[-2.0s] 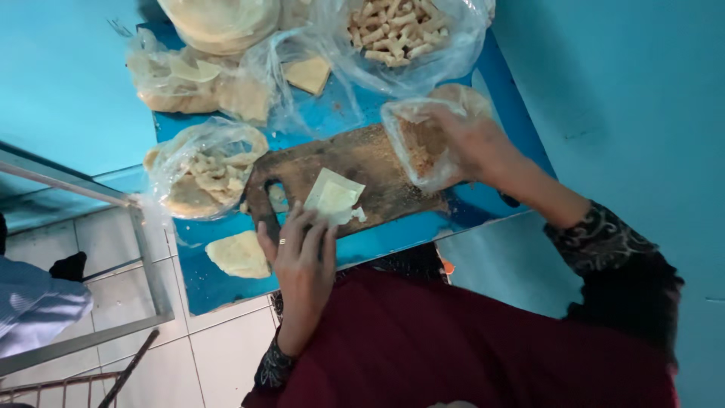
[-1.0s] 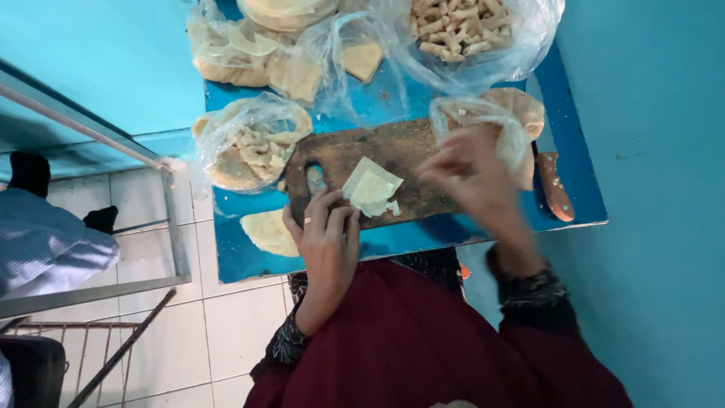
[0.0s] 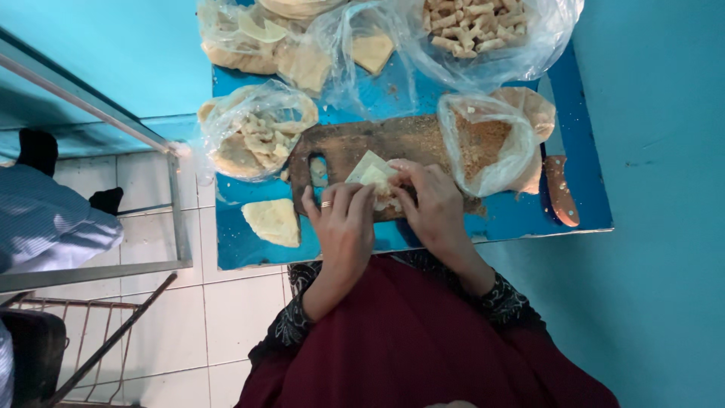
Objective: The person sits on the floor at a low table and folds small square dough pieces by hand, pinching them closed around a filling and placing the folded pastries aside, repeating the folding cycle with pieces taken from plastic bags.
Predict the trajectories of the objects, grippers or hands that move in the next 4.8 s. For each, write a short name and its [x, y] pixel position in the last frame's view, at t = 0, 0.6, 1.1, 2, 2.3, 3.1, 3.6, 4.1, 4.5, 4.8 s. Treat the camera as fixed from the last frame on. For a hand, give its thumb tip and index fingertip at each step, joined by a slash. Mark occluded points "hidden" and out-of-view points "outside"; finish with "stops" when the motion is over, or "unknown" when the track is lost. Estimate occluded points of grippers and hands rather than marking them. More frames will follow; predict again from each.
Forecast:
left hand: [372, 197]/[369, 185] [376, 202]/[370, 197] [377, 204]/[372, 198] [380, 196]/[380, 185] [377, 190]/[374, 181] [366, 189]/[369, 179] [371, 184]/[365, 178] [367, 182]/[362, 177] [363, 188]/[361, 183] [363, 198]/[363, 192]
right hand: [396, 190]/[393, 164] [395, 190]/[400, 165] [388, 194]/[393, 176] [401, 196]/[406, 173] [388, 184]/[395, 157] [391, 199]/[387, 175] [387, 183]/[386, 172] [381, 181]/[381, 177] [378, 188]/[379, 176] [380, 197]/[383, 180]

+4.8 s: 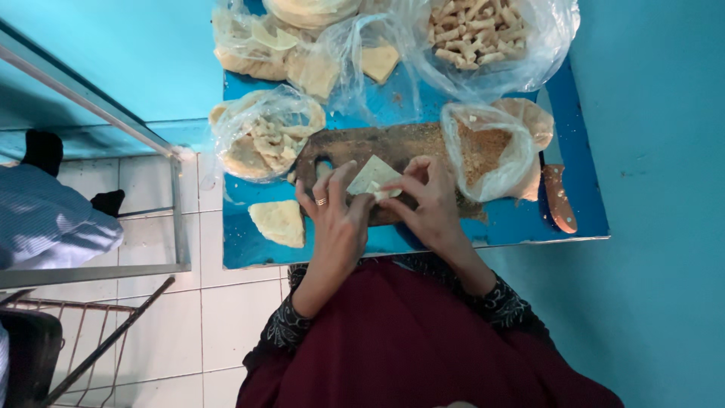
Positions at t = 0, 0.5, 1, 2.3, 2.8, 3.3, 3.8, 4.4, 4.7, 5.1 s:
left hand: [368, 204]/[368, 198] [367, 204]/[366, 198] [369, 192]/[362, 185] [345, 190]/[346, 171] [365, 204]/[366, 188] [361, 208]/[358, 199] [343, 207]/[328, 191] [356, 207]/[349, 204] [355, 211]/[348, 202] [355, 211]/[353, 209]
right hand: [384, 204]/[387, 187] [391, 196]/[382, 182] [382, 193]/[392, 190] [374, 179]/[378, 169] [382, 203]/[385, 195] [373, 214]/[371, 194] [446, 146]/[457, 106] [483, 168]/[479, 147] [486, 182]/[478, 146] [479, 177]/[484, 152]

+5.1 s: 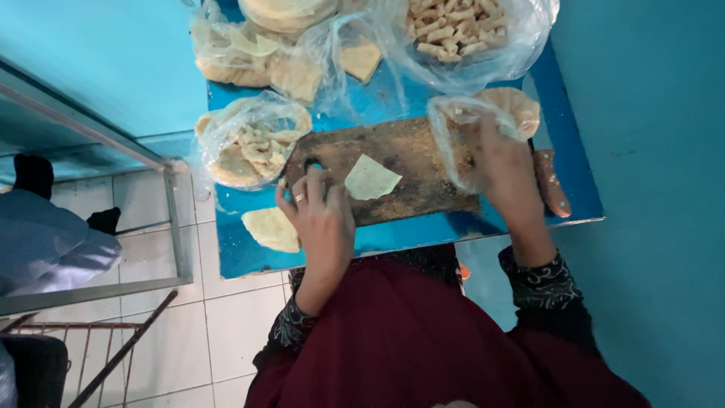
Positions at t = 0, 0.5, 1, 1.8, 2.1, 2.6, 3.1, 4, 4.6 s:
left hand: [344, 194]/[341, 191] [351, 192]/[348, 189] [353, 190]/[350, 184] [361, 187]/[357, 179] [359, 202]/[356, 189] [361, 183]/[352, 182] [359, 185]/[354, 180] [361, 195]/[354, 188] [361, 195]/[355, 187]
right hand: [476, 144]/[479, 114] [369, 193]/[362, 178] [397, 183]/[392, 154] [378, 188]/[385, 155] [380, 193]/[378, 164] [373, 180]/[376, 163] [377, 186]/[377, 175] [375, 200]/[379, 193] [376, 191]/[379, 183]

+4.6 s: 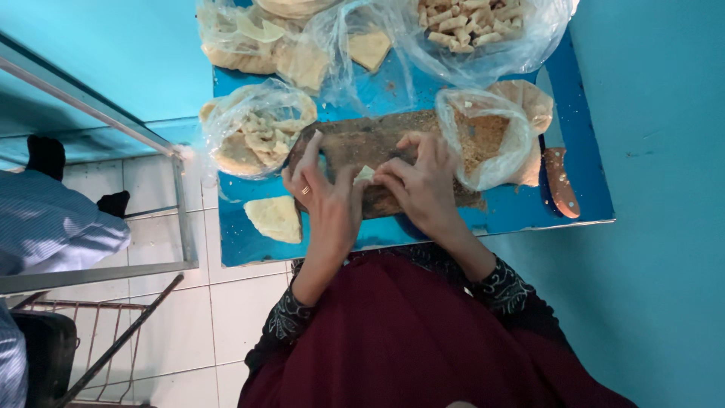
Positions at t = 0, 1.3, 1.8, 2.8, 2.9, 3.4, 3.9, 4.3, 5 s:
thin square dough wrapper: [366, 177] [373, 192] [476, 48] stops
stack of dough wrappers: [275, 218] [275, 218] [286, 219] [357, 173] [413, 147] [350, 186] [353, 189] [324, 195] [287, 204]
ragged thin dough wrapper: hidden hidden hidden hidden hidden hidden [372, 180] [402, 164] [387, 178]
left hand: [362, 183]/[356, 174] [265, 208]/[240, 190] [278, 213]/[271, 208] [285, 204]/[273, 190] [284, 204]/[272, 189] [342, 191]/[349, 181] [357, 195]/[356, 177] [311, 196]/[316, 181] [271, 209]/[277, 193]
right hand: [378, 179]/[382, 171] [374, 194]/[366, 171] [377, 183]/[375, 125] [372, 170]/[361, 142] [424, 142]/[422, 111] [370, 169]/[372, 130] [382, 176]/[382, 157] [416, 159]/[408, 138] [395, 177]/[385, 150]

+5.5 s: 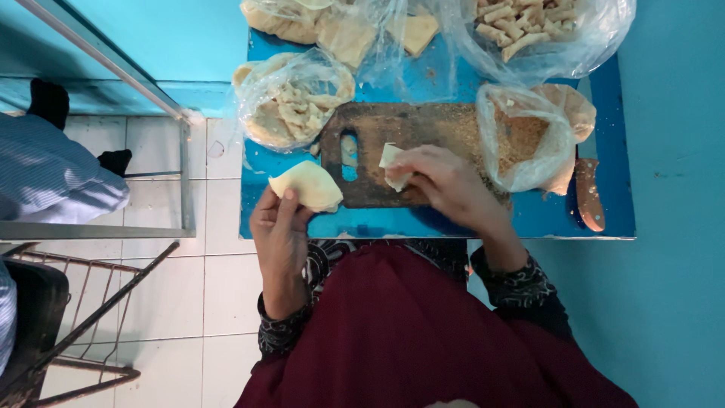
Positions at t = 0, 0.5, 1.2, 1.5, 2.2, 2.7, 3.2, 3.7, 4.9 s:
stack of dough wrappers: [307, 186] [313, 188] [312, 192] [326, 188] [358, 191] [360, 194] [362, 192] [370, 192] [298, 192]
ragged thin dough wrapper: [395, 165] [394, 162] [393, 167] [399, 166] [405, 165] [405, 165] [405, 165] [405, 165] [472, 143]
small thin dough wrapper: hidden hidden hidden hidden hidden [376, 185] [366, 182] [372, 184] [384, 167]
left hand: [288, 190]/[296, 174] [293, 191]/[301, 174] [293, 195]/[302, 177] [303, 196]/[316, 178] [366, 206]/[361, 190] [357, 202]/[347, 175] [370, 209]/[363, 196] [367, 210]/[369, 194] [374, 179]/[369, 169]
right hand: [411, 178]/[397, 165] [398, 184]/[396, 169] [408, 182]/[401, 160] [424, 167]/[415, 154] [381, 193]/[378, 174] [384, 201]/[392, 181] [381, 202]/[375, 192] [379, 203]/[381, 189] [465, 155]/[491, 141]

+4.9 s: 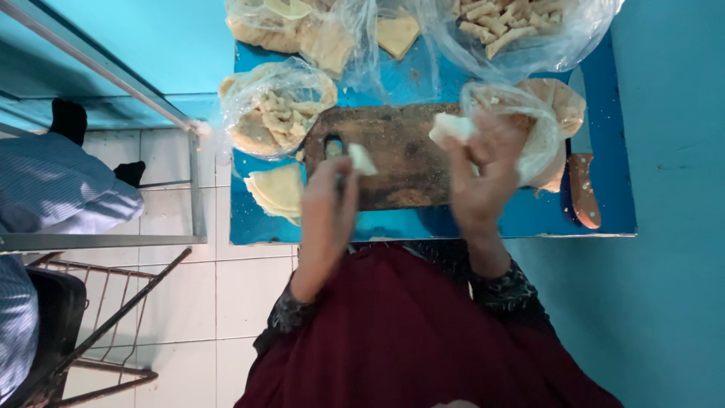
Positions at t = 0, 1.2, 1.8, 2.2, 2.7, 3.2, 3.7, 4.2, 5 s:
ragged thin dough wrapper: [451, 130] [378, 158] [380, 158] [377, 160] [377, 160] [377, 160] [377, 160] [377, 160] hidden
small thin dough wrapper: [362, 160] [372, 175] [382, 173] [374, 173] stops
left hand: [354, 174]/[348, 163] [364, 180]/[361, 162] [373, 182]/[372, 170] [372, 186]/[368, 173] [375, 186]/[372, 167] stops
right hand: [446, 144]/[470, 126] [389, 171]/[387, 146] [396, 172]/[399, 144] [383, 137]/[343, 116] [295, 94]/[272, 96] [317, 84]/[283, 105] [313, 101]/[282, 114] [304, 103]/[288, 113] [283, 107]/[284, 102]

